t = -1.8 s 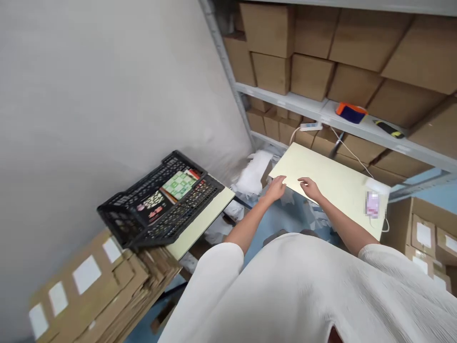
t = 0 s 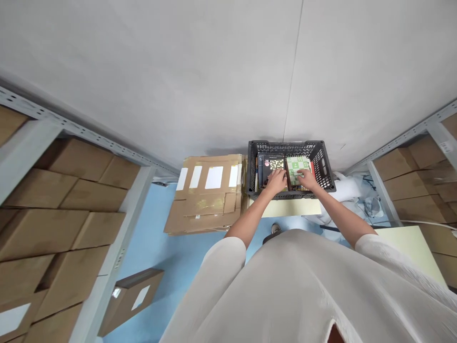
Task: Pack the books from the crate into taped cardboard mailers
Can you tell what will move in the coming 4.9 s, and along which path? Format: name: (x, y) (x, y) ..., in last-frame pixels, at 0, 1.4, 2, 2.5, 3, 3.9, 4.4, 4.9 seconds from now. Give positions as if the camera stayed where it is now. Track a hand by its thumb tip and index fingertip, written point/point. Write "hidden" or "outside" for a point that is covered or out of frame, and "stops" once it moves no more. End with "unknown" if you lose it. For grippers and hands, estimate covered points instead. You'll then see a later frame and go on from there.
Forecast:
black crossword book: (273, 169) (276, 170) (292, 161) (357, 183) (403, 251) (398, 263) stops
left hand: (285, 178)/(288, 172) (277, 176)/(279, 170) (287, 170)/(290, 163) (341, 187)/(346, 178) unknown
right hand: (297, 177)/(295, 173) (287, 175)/(284, 168) (301, 167)/(307, 155) (371, 196)/(378, 188) (414, 268)/(415, 261) (402, 281)/(404, 275) (396, 282)/(396, 278) (395, 273)/(396, 270)

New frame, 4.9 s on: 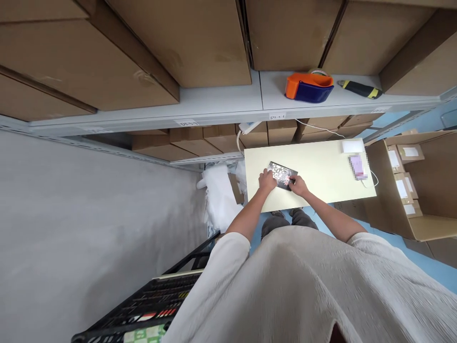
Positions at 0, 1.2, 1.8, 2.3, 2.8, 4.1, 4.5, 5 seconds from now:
black crossword book: (282, 175) (275, 176) (275, 175) (276, 172) (267, 177) (271, 175) (272, 177) (278, 171)
left hand: (274, 180)/(273, 173) (275, 192)/(276, 181) (277, 190)/(276, 181) (280, 176)/(281, 172) unknown
right hand: (290, 184)/(288, 178) (283, 177)/(284, 173) (280, 177)/(281, 175) (280, 168)/(280, 172) (272, 182)/(271, 181) (277, 180)/(280, 174) (276, 180)/(281, 179) (279, 171)/(281, 176)

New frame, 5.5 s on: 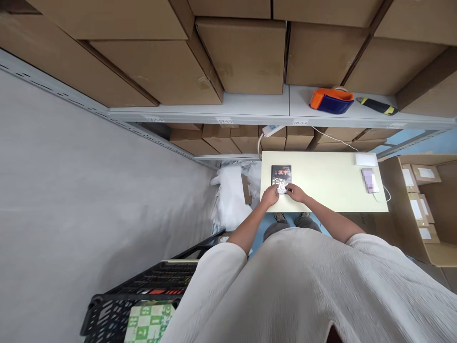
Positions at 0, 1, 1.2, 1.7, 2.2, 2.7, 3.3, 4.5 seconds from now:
black crossword book: (281, 179) (274, 166) stops
orange and blue tape dispenser: (332, 101) (332, 101) (332, 101) (332, 101) (329, 102) (336, 109) (358, 184) (374, 191)
left hand: (276, 194)/(279, 185) (272, 189)/(272, 173) (271, 187)/(271, 171) (269, 183)/(271, 169) (290, 178)/(293, 169) (301, 185)/(303, 177) (320, 197)/(321, 191) (317, 196)/(319, 189)
right hand: (288, 192)/(284, 189) (285, 189)/(278, 177) (284, 187)/(278, 176) (296, 181)/(293, 171) (337, 112)/(338, 99) (343, 122)/(338, 115) (352, 191)/(350, 185) (347, 186)/(349, 182)

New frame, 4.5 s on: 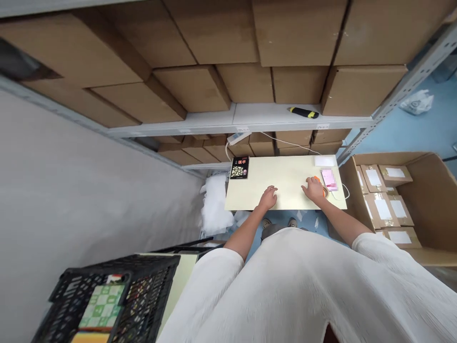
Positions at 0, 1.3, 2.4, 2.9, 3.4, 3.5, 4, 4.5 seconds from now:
translucent bubble wrap sheet: hidden hidden hidden (222, 214) (212, 210) (208, 208) (204, 192) (242, 190)
left hand: (275, 196)/(278, 190) (207, 225)/(207, 217) unknown
right hand: (303, 186)/(306, 183) (214, 206)/(214, 204) (224, 212)/(222, 210) (222, 216)/(221, 212) (210, 206)/(213, 208) (205, 206)/(209, 208) (204, 188)/(208, 190) (254, 189)/(255, 190)

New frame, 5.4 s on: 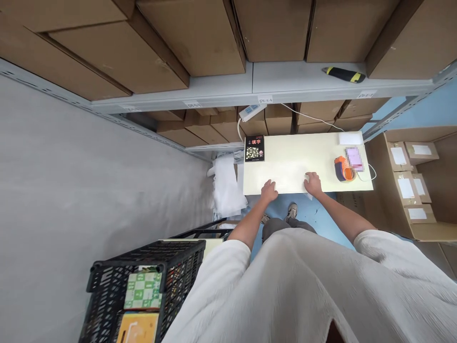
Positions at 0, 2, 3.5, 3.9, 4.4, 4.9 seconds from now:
black crossword book: (254, 149) (253, 149) (283, 176) stops
translucent bubble wrap sheet: (286, 175) (284, 178) (284, 178) (284, 178) (284, 178) (295, 176)
left hand: (275, 192)/(276, 183) (257, 178)/(256, 160) (278, 190)/(277, 178) (278, 191)/(277, 182) (277, 191)/(276, 181) (284, 192)/(288, 180)
right hand: (306, 180)/(305, 174) (259, 153)/(262, 156) (292, 183)/(291, 181) (293, 185)/(290, 182) (293, 186)/(292, 182) (303, 179)/(308, 177)

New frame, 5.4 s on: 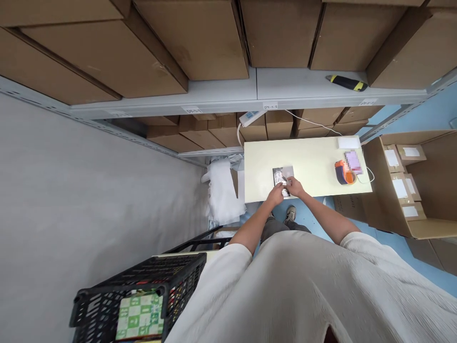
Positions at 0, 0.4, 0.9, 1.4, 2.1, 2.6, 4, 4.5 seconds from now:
black crossword book: (283, 181) (283, 180) (284, 180) (295, 177) (278, 180) (278, 179) (270, 179) (266, 174)
translucent bubble wrap sheet: (286, 178) (286, 177) (285, 178) (295, 175) (280, 179) (281, 180) (275, 179) (271, 175)
left hand: (280, 195)/(287, 186) (281, 191)/(286, 181) (285, 189)/(286, 183) (299, 179)/(297, 178) (271, 182)/(271, 182) (270, 187)/(269, 181) (262, 187)/(261, 180) (258, 187)/(260, 180)
right hand: (287, 186)/(286, 181) (285, 193)/(281, 186) (291, 183)/(292, 183) (299, 177)/(304, 179) (288, 184)/(289, 182) (287, 184)/(289, 180) (280, 185)/(280, 181) (275, 182)/(279, 177)

